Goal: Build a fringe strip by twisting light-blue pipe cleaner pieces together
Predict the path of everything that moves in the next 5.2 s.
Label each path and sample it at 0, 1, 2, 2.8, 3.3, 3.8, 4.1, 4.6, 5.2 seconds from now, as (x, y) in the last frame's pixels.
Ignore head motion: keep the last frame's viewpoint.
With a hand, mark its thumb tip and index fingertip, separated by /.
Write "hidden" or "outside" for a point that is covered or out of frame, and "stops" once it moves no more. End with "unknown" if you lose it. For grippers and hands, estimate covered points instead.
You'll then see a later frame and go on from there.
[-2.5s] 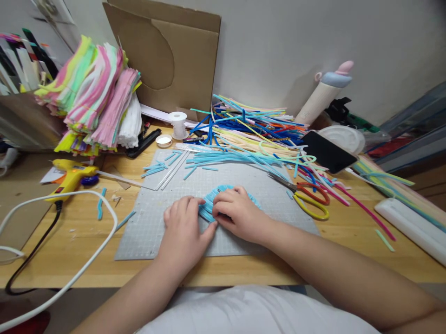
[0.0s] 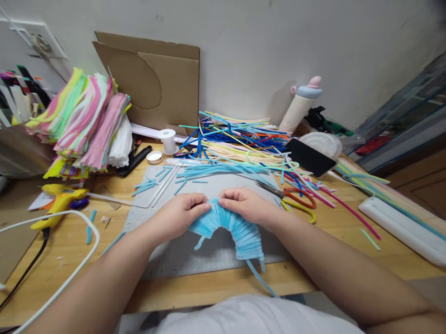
light-blue pipe cleaner fringe strip: (224, 218) (203, 205) (184, 226) (198, 205) (206, 193) (215, 184) (209, 175) (209, 180) (215, 181)
left hand: (213, 206)/(208, 217) (204, 195)/(199, 206) (221, 202)/(218, 206) (210, 190)/(202, 202) (206, 182)/(203, 194) (209, 190)/(206, 195) (199, 177)/(198, 178) (198, 181)/(197, 183) (204, 199)/(198, 208)
right hand: (217, 201)/(219, 209) (220, 193)/(222, 202) (218, 200)/(224, 207) (228, 186)/(233, 191) (236, 179)/(240, 182) (244, 174)/(248, 179) (241, 172)/(237, 177) (244, 193)/(227, 197) (233, 188)/(229, 191)

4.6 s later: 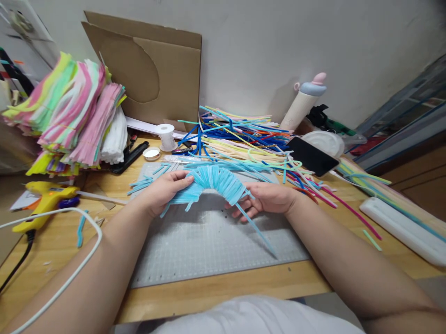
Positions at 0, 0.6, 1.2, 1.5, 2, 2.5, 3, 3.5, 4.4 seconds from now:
light-blue pipe cleaner fringe strip: (210, 179) (216, 180) (215, 198) (213, 203) (213, 204) (216, 206) (218, 205) (215, 200) (221, 208)
left hand: (199, 179)/(198, 182) (205, 199)/(198, 207) (204, 227)/(203, 236) (200, 233)/(197, 247) (188, 261)/(180, 280) (201, 232)/(200, 222) (208, 221)/(209, 199) (200, 222)/(211, 200) (206, 220)/(210, 192)
right hand: (249, 193)/(229, 197) (235, 187)/(230, 190) (208, 223)/(205, 224) (207, 224)/(204, 225) (208, 222)/(203, 226) (229, 220)/(230, 206) (237, 228)/(227, 205) (241, 217)/(224, 201) (259, 203)/(254, 194)

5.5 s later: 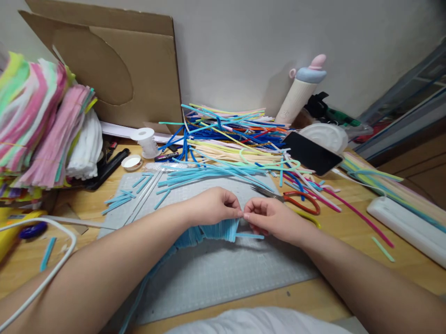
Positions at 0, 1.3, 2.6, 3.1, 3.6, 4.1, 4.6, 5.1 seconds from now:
light-blue pipe cleaner fringe strip: (197, 234) (191, 239) (188, 242) (189, 239) (196, 238) (207, 246) (216, 242) (225, 218)
left hand: (244, 216)/(239, 221) (235, 224)/(235, 226) (228, 225)/(228, 229) (186, 212)/(185, 207) (173, 264)/(167, 237) (179, 263)/(175, 237) (196, 236)/(195, 247) (163, 197)/(166, 193)
right hand: (242, 217)/(246, 220) (240, 226)/(246, 227) (244, 229)/(250, 229) (254, 229)/(259, 230) (228, 252)/(222, 221) (235, 241)/(231, 237) (226, 227)/(223, 228) (215, 205)/(217, 211)

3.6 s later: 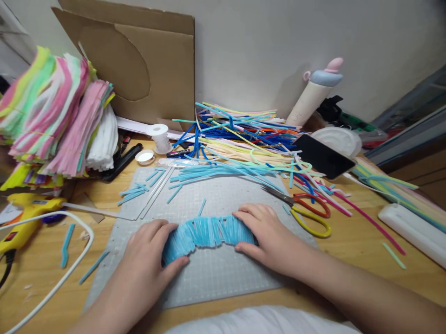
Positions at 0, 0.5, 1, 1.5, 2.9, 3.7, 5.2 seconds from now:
light-blue pipe cleaner fringe strip: (208, 232) (219, 240) (229, 236) (239, 214) (223, 240) (221, 227) (220, 236)
left hand: (185, 255)/(180, 229) (193, 254)/(188, 229) (211, 229)/(208, 240) (180, 189)/(180, 186) (180, 265)/(182, 278) (204, 244)/(199, 219) (192, 262)/(183, 225)
right hand: (239, 247)/(233, 217) (247, 237)/(243, 233) (240, 222)/(235, 223) (229, 200)/(229, 206) (282, 233)/(277, 243) (221, 237)/(214, 212) (202, 265)/(194, 224)

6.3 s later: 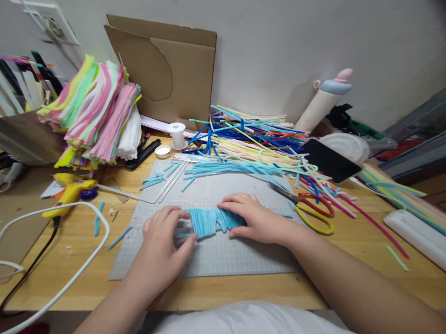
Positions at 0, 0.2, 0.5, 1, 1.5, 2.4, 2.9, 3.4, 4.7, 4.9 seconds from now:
left hand: (193, 234)/(192, 221) (212, 233)/(212, 210) (214, 236)/(212, 213) (215, 236)/(211, 214) (214, 236)/(210, 214) (228, 238)/(224, 208) (225, 231)/(226, 210) (230, 231)/(228, 209) (243, 230)/(242, 208) (238, 231)/(238, 206)
right hand: (229, 237)/(217, 208) (227, 239)/(216, 208) (226, 236)/(216, 212) (233, 238)/(220, 211) (228, 246)/(219, 208) (229, 235)/(226, 206) (227, 236)/(222, 209) (238, 236)/(229, 209) (259, 232)/(247, 206) (250, 239)/(239, 209)

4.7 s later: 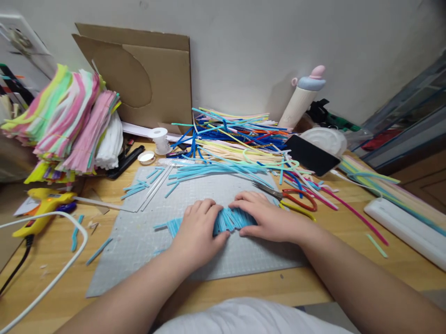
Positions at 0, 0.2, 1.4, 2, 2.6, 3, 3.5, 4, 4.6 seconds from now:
light-blue pipe cleaner fringe strip: (217, 222) (212, 225) (190, 229) (179, 232) (173, 232) stops
left hand: (226, 233)/(225, 211) (221, 235)/(221, 209) (213, 236)/(212, 211) (214, 235)/(210, 212) (229, 243)/(220, 213) (229, 236)/(225, 215) (223, 237)/(221, 215) (228, 245)/(225, 221) (225, 229)/(227, 233)
right hand: (242, 234)/(230, 209) (232, 242)/(222, 212) (240, 227)/(242, 225) (233, 228)/(235, 230) (229, 234)/(230, 237) (233, 233)/(232, 238) (228, 219)/(225, 209) (228, 220)/(228, 222) (230, 224)/(228, 229)

